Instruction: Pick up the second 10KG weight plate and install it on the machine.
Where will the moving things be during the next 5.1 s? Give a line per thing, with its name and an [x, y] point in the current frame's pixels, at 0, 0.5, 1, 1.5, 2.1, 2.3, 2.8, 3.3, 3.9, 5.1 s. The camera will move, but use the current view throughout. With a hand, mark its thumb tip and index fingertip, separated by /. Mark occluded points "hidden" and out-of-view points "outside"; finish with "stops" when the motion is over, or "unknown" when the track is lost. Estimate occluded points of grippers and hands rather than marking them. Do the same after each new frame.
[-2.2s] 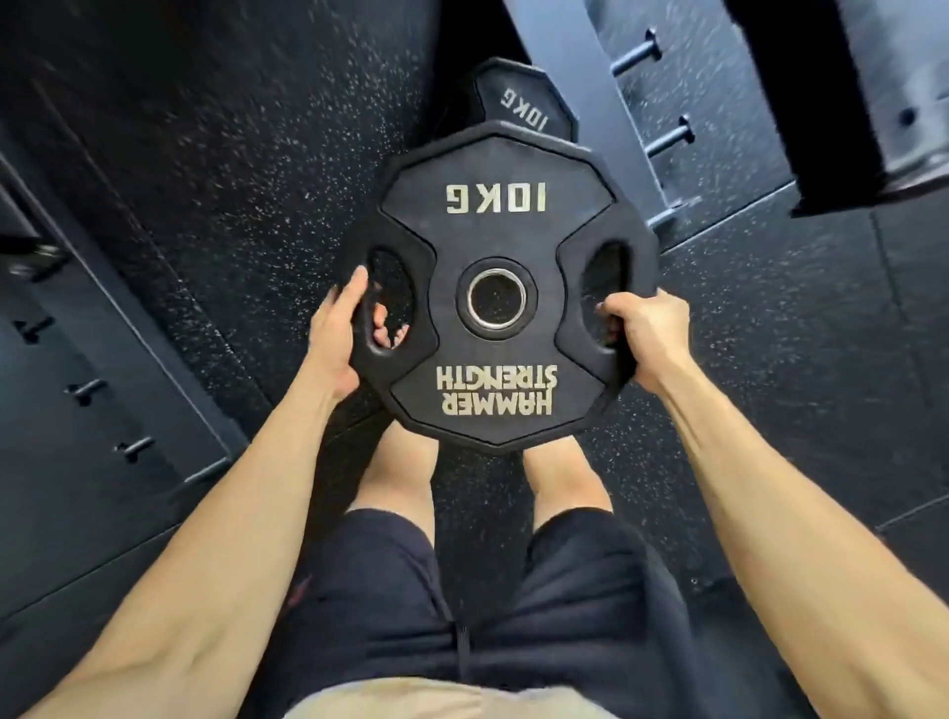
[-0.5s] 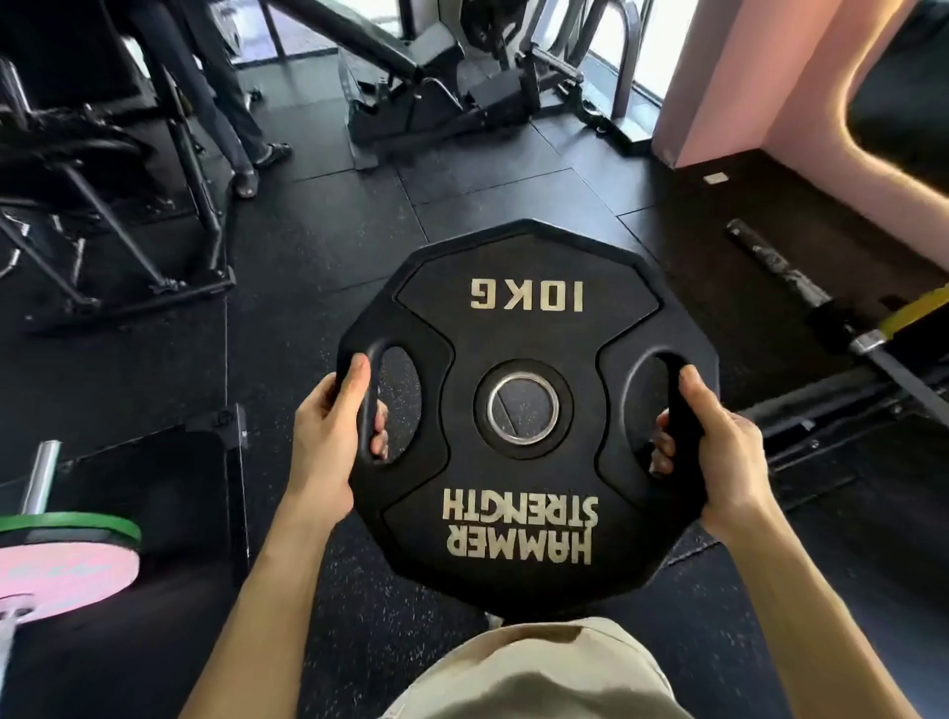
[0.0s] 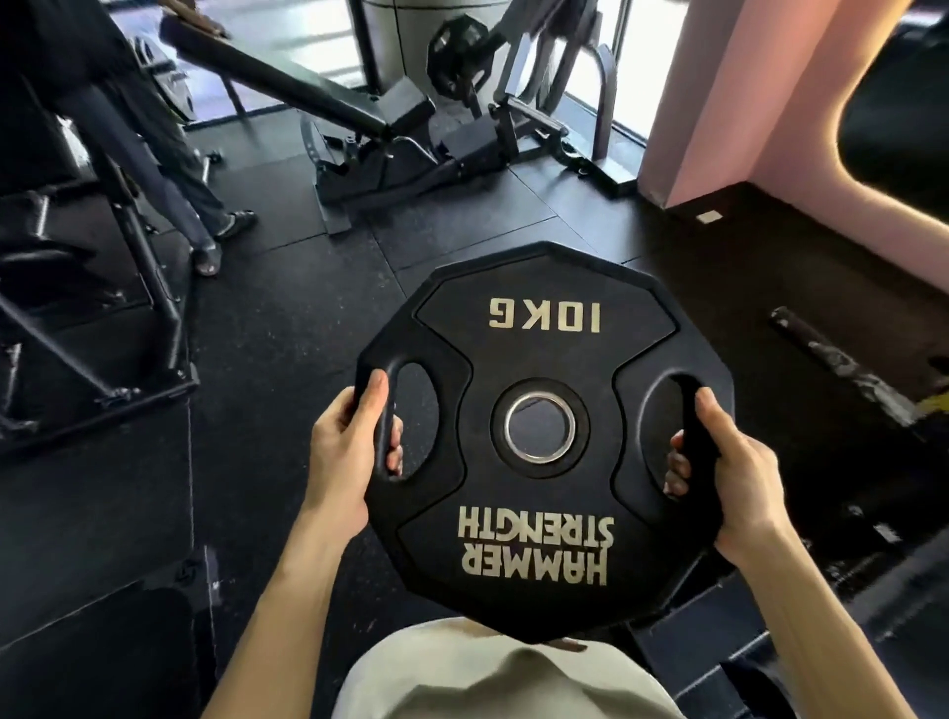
black 10KG weight plate: [540, 428] [526, 158] [644, 65] outside outside outside outside outside outside outside
left hand: [388, 358]/[391, 397] [451, 124]/[449, 152] [595, 31]/[585, 55] outside/[704, 11] outside outside outside outside outside outside
right hand: [693, 379]/[674, 430] [626, 164]/[611, 203] [729, 60]/[709, 97] [818, 18]/[793, 47] [934, 9]/[906, 41] outside outside outside outside outside

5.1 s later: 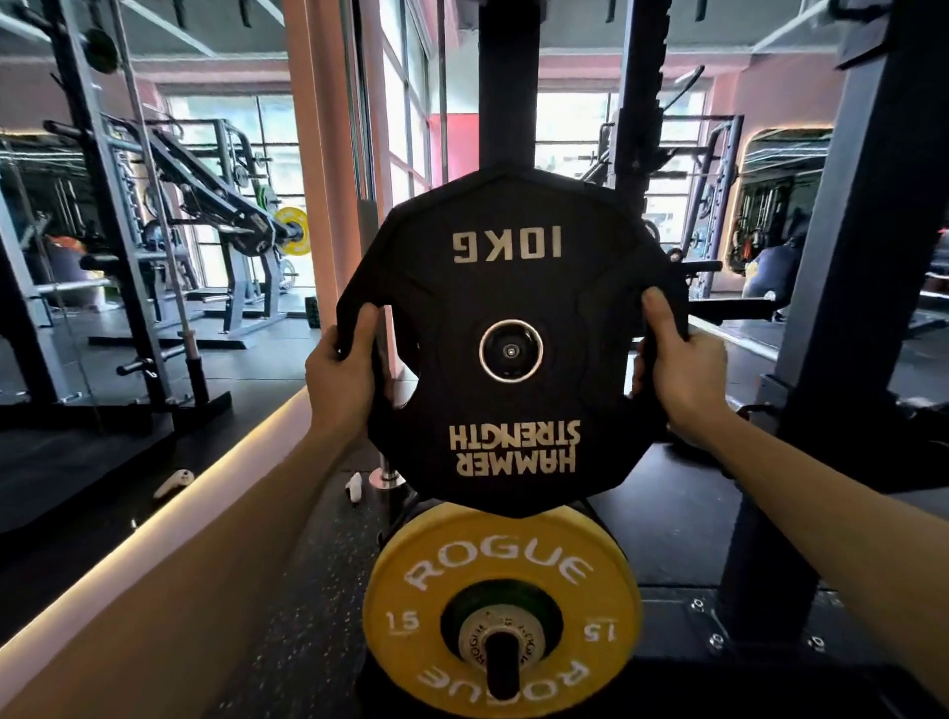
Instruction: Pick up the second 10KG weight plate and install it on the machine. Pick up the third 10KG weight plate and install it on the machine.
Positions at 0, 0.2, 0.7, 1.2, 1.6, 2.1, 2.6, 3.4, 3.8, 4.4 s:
black 10KG weight plate: [510, 348] [508, 340] [507, 324] [506, 318] [505, 316] outside outside hidden hidden hidden
left hand: [367, 308]/[381, 334] [378, 305]/[388, 332] [399, 287]/[396, 298] [403, 293]/[399, 294] [414, 313]/[390, 309] [394, 458]/[371, 479] unknown
right hand: [654, 289]/[644, 354] [639, 288]/[631, 346] [616, 286]/[600, 309] [607, 279]/[596, 306] [600, 307]/[615, 321] [619, 464]/[649, 506] unknown

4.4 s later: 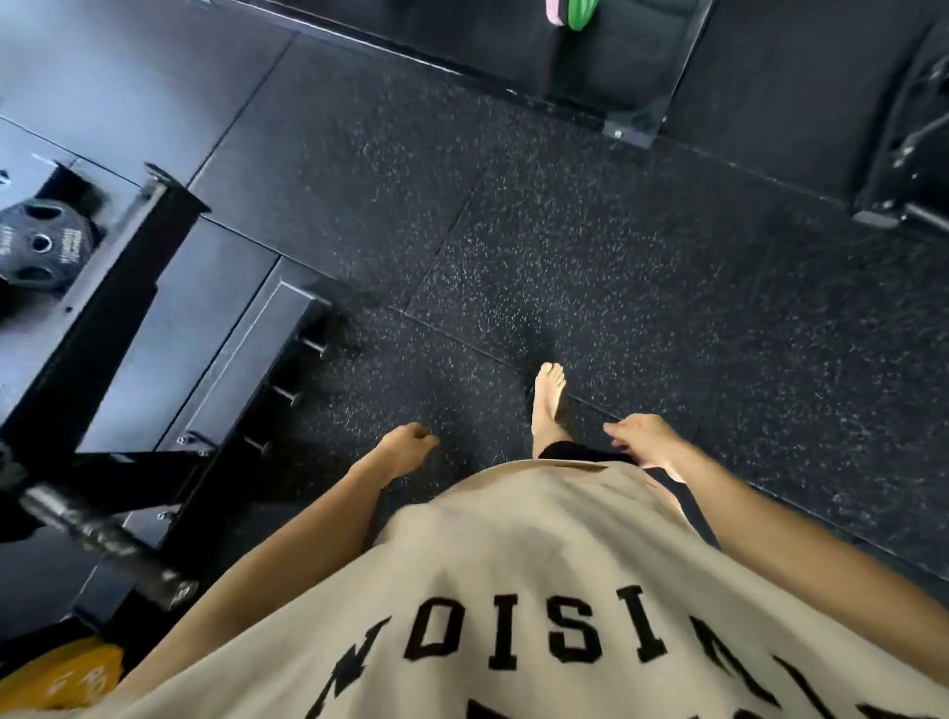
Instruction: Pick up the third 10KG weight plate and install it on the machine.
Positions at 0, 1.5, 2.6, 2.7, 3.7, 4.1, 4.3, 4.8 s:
black 10KG weight plate: [41, 243] [41, 243] [41, 243] [41, 243] [47, 244] outside outside outside
left hand: [432, 438]/[428, 439] [127, 79]/[143, 101] outside outside [39, 278]/[50, 286] outside outside outside
right hand: [605, 427]/[611, 443] outside outside outside [49, 212]/[52, 211] outside outside outside

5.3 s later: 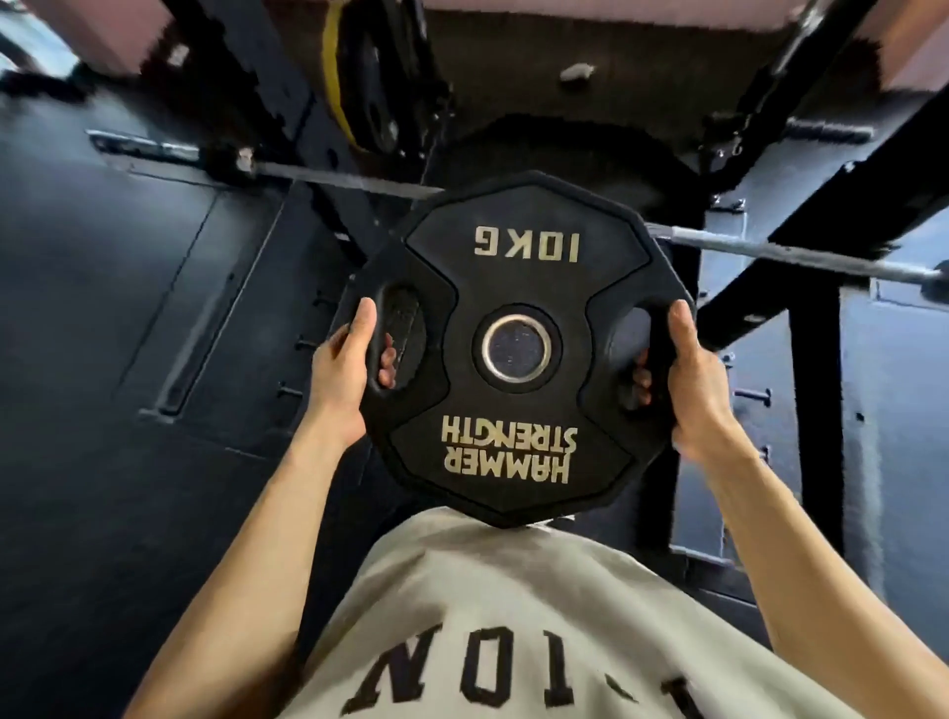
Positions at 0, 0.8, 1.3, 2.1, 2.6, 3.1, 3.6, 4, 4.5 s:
black 10KG weight plate: [516, 348] outside outside outside outside outside outside outside outside
left hand: [366, 307]/[383, 349] outside outside outside outside outside outside outside outside
right hand: [663, 299]/[632, 357] outside outside outside outside outside outside outside outside

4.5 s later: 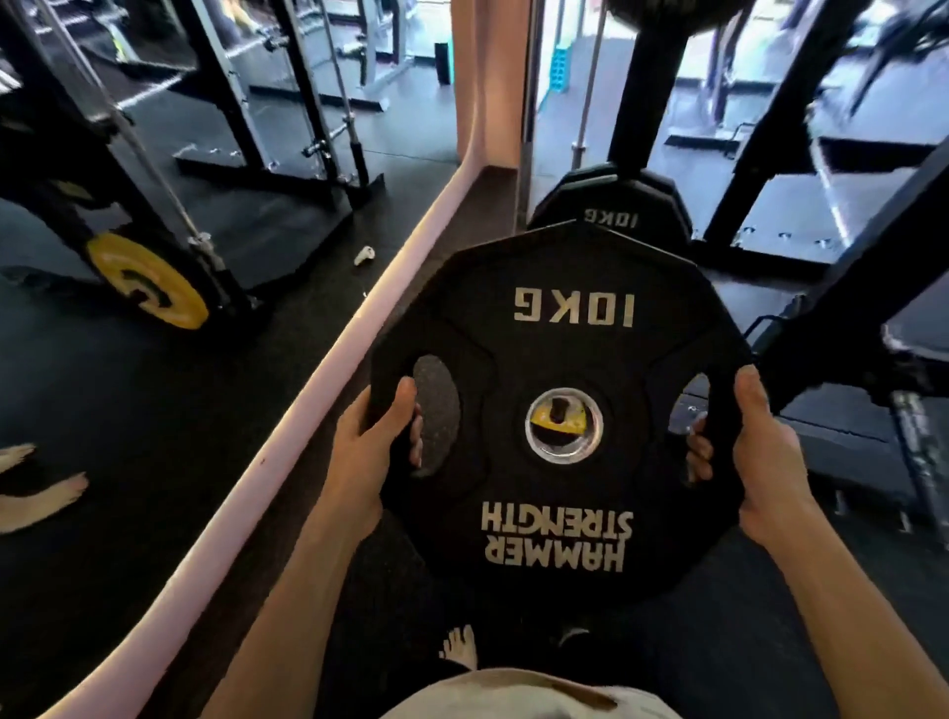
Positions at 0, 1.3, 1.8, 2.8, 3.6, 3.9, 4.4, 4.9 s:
black 10KG weight plate: [564, 424] [597, 347] [589, 312] [597, 285] [602, 262] [602, 262] [599, 268] [604, 252]
left hand: [419, 382]/[420, 407] [511, 334]/[507, 341] [514, 303]/[509, 307] [533, 277]/[531, 263] [547, 260]/[536, 229] [548, 258]/[525, 238] [571, 271]/[558, 269] [574, 251]/[562, 234]
right hand: [743, 364]/[697, 427] [699, 348]/[673, 370] [680, 311]/[660, 333] [675, 287]/[656, 304] [679, 264]/[659, 284] [675, 265]/[683, 277] [622, 280]/[628, 298] [624, 260]/[632, 277]

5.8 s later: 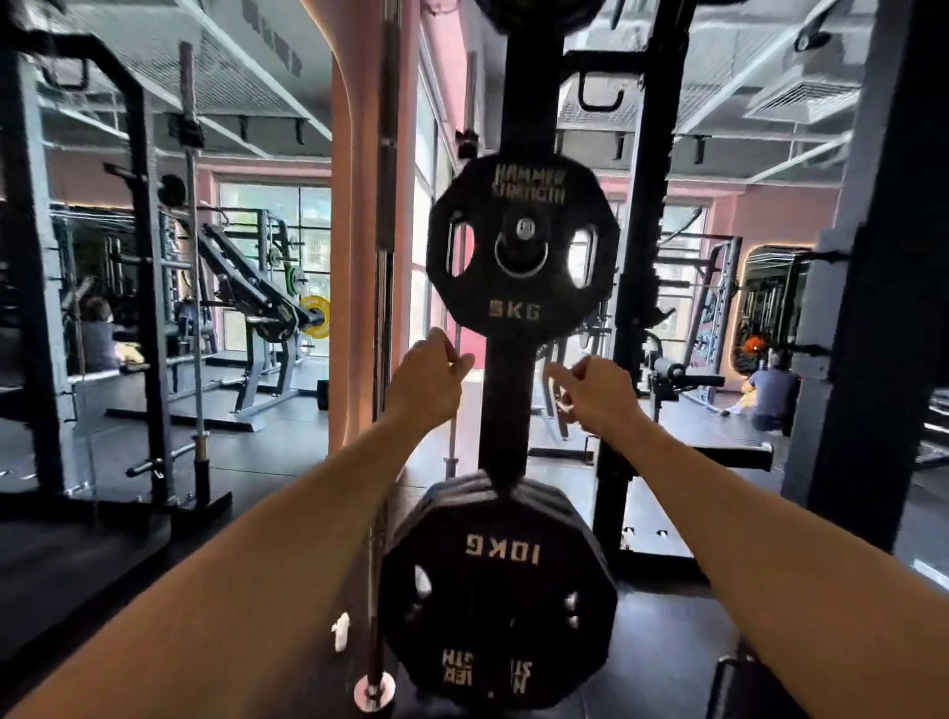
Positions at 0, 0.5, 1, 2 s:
black 5KG weight plate: [522, 246] [520, 281] [520, 267] [525, 159]
left hand: [468, 352]/[451, 358] [489, 256]/[477, 239] [494, 254]/[483, 238] outside
right hand: [546, 363]/[563, 399] [546, 260]/[558, 274] [543, 264]/[555, 285] outside

